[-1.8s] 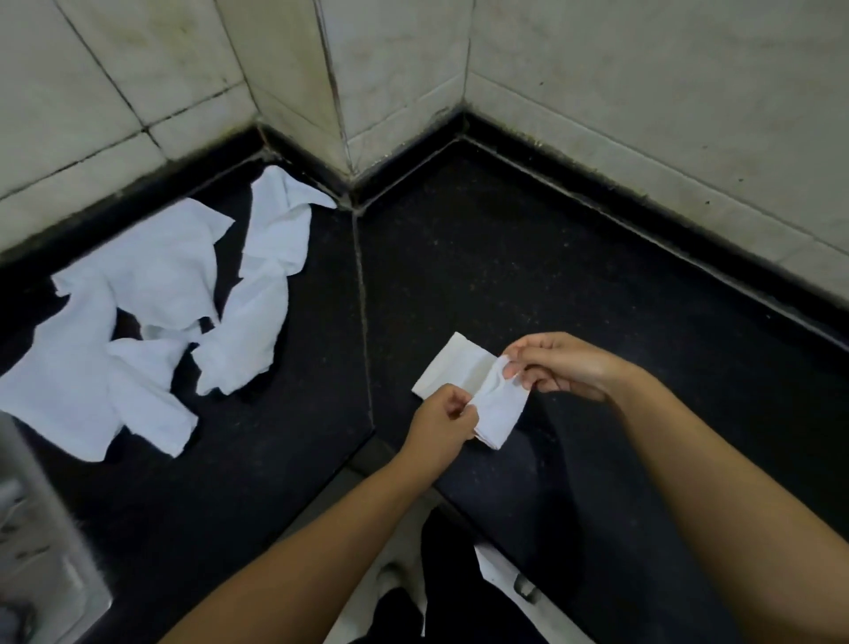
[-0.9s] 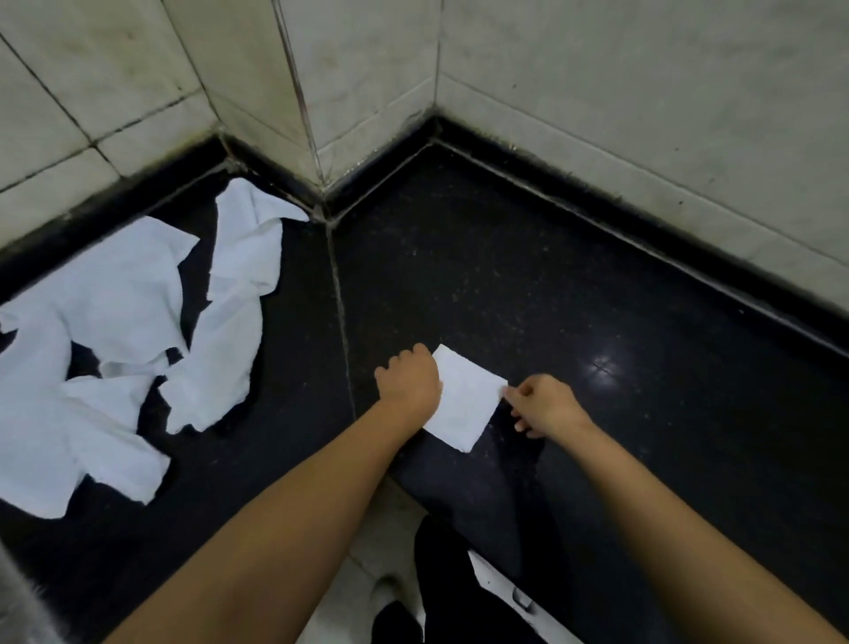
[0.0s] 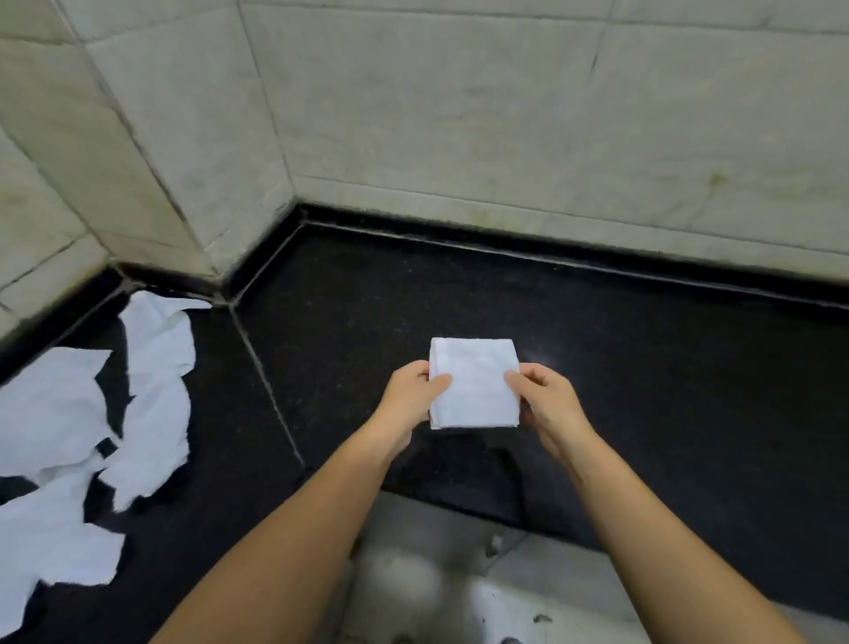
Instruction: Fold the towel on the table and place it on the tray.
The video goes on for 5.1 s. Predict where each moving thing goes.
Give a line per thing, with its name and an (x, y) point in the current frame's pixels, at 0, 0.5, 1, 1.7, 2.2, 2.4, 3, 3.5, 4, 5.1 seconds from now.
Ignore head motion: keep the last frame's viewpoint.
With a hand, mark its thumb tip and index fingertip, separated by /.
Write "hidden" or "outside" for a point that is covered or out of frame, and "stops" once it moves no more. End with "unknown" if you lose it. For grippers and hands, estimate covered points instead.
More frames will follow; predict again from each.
small white towel: (474, 382) outside outside outside outside outside outside hidden hidden hidden
left hand: (446, 376)/(453, 376) outside outside outside outside outside outside outside outside (136, 498)/(113, 480)
right hand: (508, 374)/(500, 377) outside outside outside outside outside outside outside (757, 619)/(703, 567) (187, 462)/(173, 441)

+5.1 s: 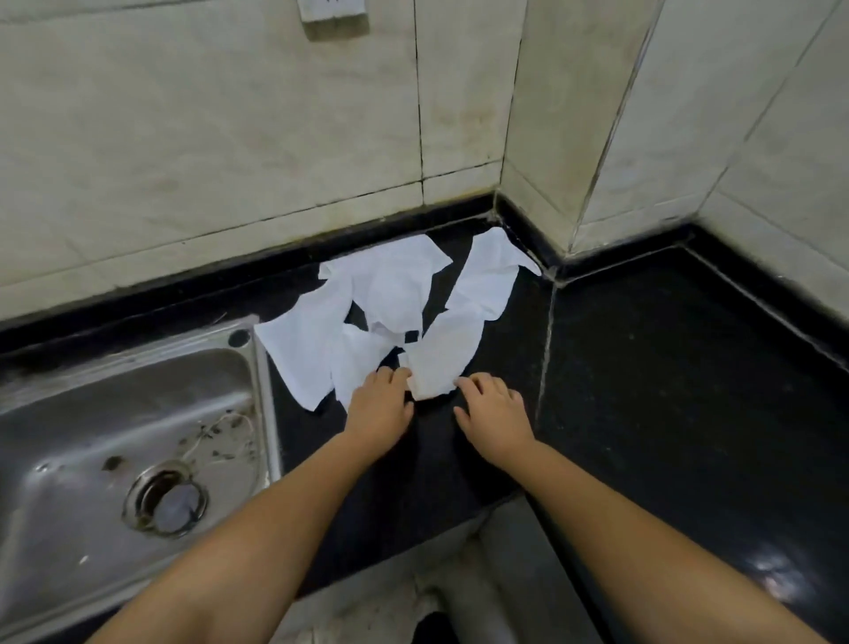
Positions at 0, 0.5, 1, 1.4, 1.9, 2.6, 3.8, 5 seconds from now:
small white towel: (442, 352) (449, 346) (562, 379) (592, 393) (660, 361) (709, 341) (605, 462) (761, 339)
left hand: (411, 398)/(407, 370) (431, 361)/(425, 365) (552, 296)/(551, 305) (593, 332)/(574, 338) (569, 294)/(562, 309) (602, 317)/(612, 327) (541, 401)/(534, 403) (763, 300)/(757, 301)
right hand: (455, 403)/(456, 376) (450, 359)/(445, 353) (580, 330)/(566, 321) (657, 368)/(670, 371) (753, 358)/(758, 352) (841, 374)/outside (699, 461)/(700, 467) outside

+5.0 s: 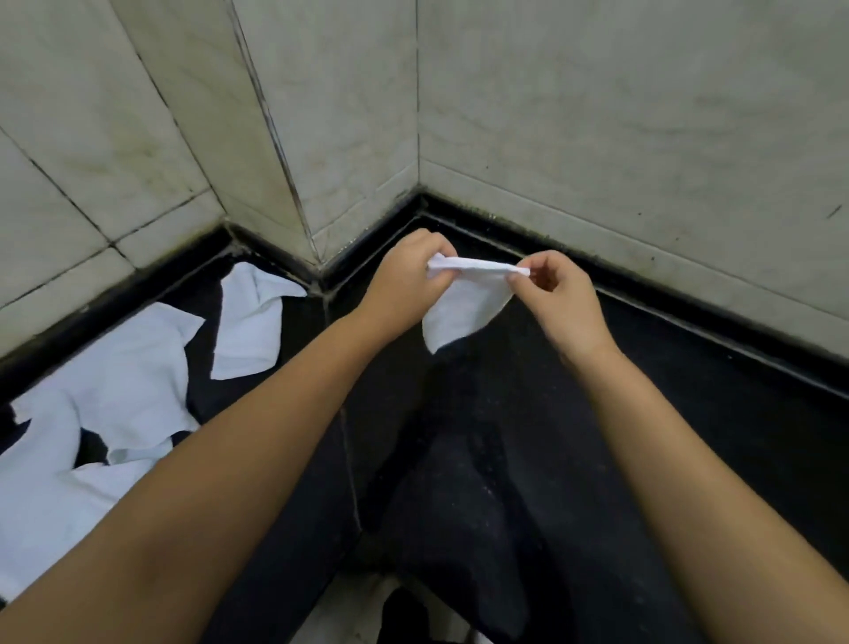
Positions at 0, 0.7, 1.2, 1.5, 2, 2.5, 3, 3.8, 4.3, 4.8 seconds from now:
small white towel: (467, 299) (478, 472) (475, 448) (476, 446) (482, 442) (596, 541) outside hidden hidden hidden
left hand: (449, 269)/(447, 270) (458, 493)/(456, 490) (452, 406)/(454, 404) (448, 402)/(428, 395) (453, 421)/(442, 421) (540, 494)/(545, 474) outside unknown
right hand: (511, 275)/(513, 273) (505, 509)/(513, 508) (507, 415)/(510, 419) (510, 415)/(523, 407) (507, 429)/(513, 427) (618, 512)/(611, 497) outside unknown

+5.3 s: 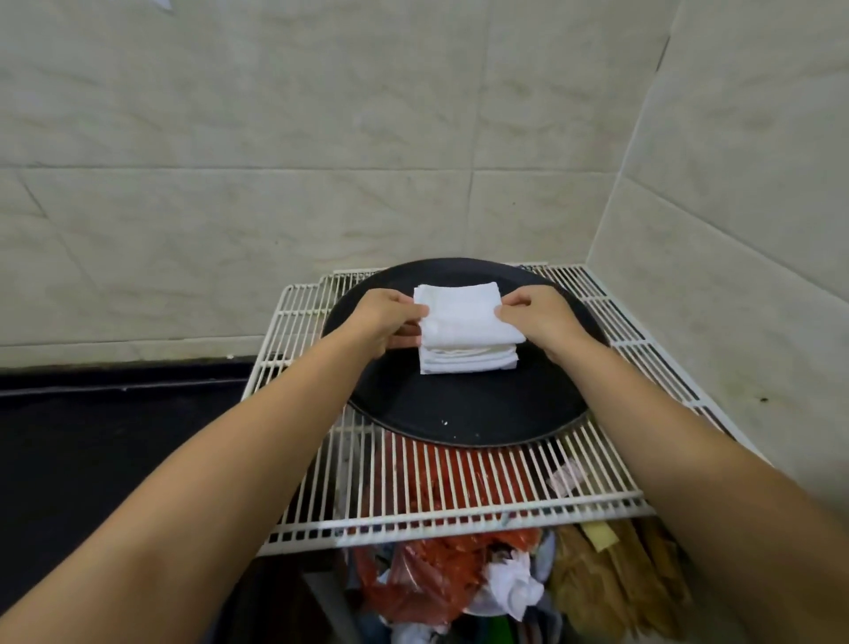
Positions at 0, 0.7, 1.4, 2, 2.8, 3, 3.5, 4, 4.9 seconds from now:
small white towel: (464, 315) (308, 385) hidden hidden hidden hidden hidden hidden hidden
left hand: (430, 310)/(419, 310) outside unknown
right hand: (496, 307)/(493, 310) outside unknown

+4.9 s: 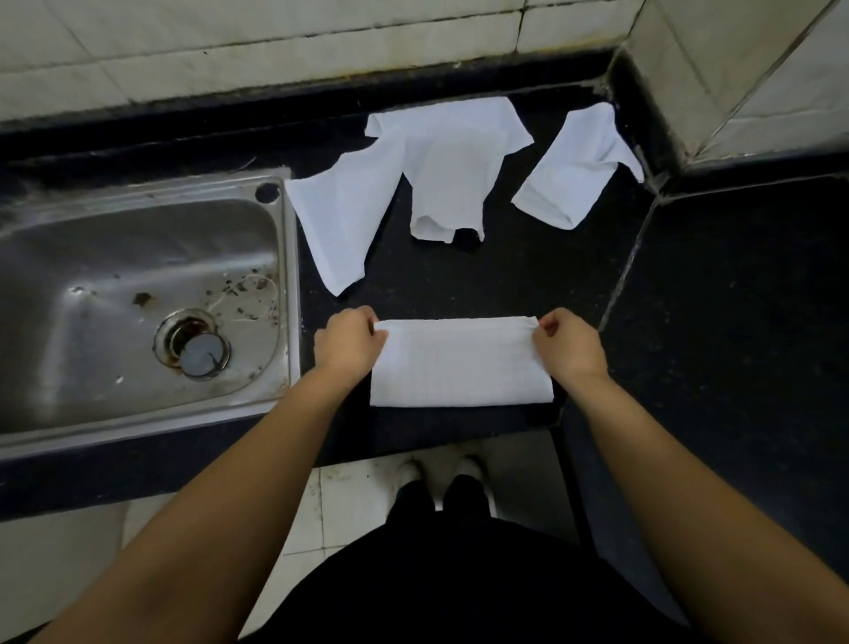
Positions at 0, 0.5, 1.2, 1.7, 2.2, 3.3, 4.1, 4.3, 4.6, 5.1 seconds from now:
small white towel: (460, 361) (463, 361) (470, 198) (447, 367) (448, 341) (496, 310) outside outside hidden hidden
left hand: (380, 326)/(375, 332) (388, 379)/(359, 370) (402, 163)/(411, 178) (413, 401)/(414, 411) (406, 306)/(402, 315) (457, 307)/(456, 307) outside outside unknown
right hand: (542, 324)/(539, 326) (381, 330)/(382, 307) (516, 135)/(518, 136) (485, 421)/(489, 415) (478, 304)/(485, 307) (531, 303)/(530, 298) outside unknown

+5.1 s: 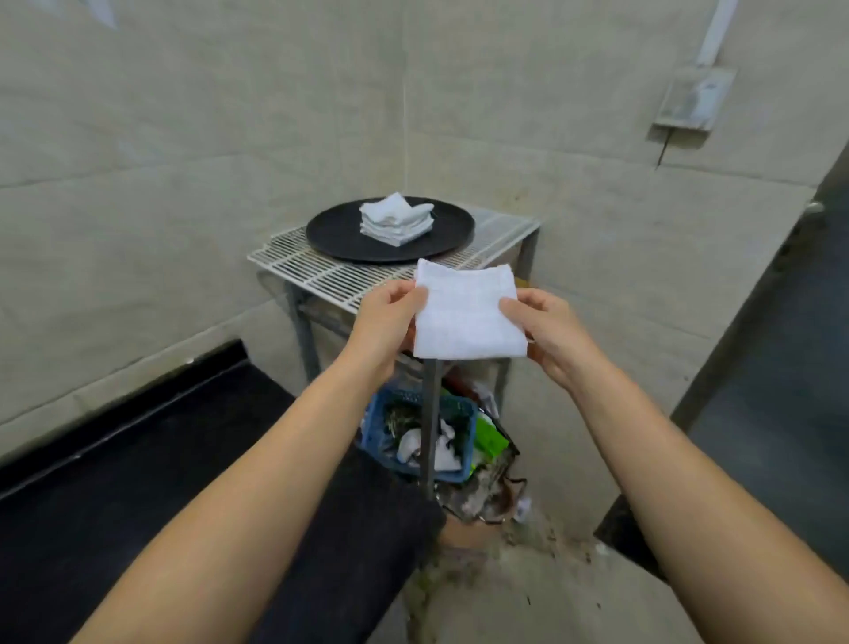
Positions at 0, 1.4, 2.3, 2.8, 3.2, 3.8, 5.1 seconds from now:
small white towel: (467, 311) (404, 201) hidden hidden hidden hidden hidden
left hand: (421, 290)/(431, 297) (351, 199)/(348, 200) unknown
right hand: (499, 304)/(498, 301) (393, 162)/(384, 162) unknown

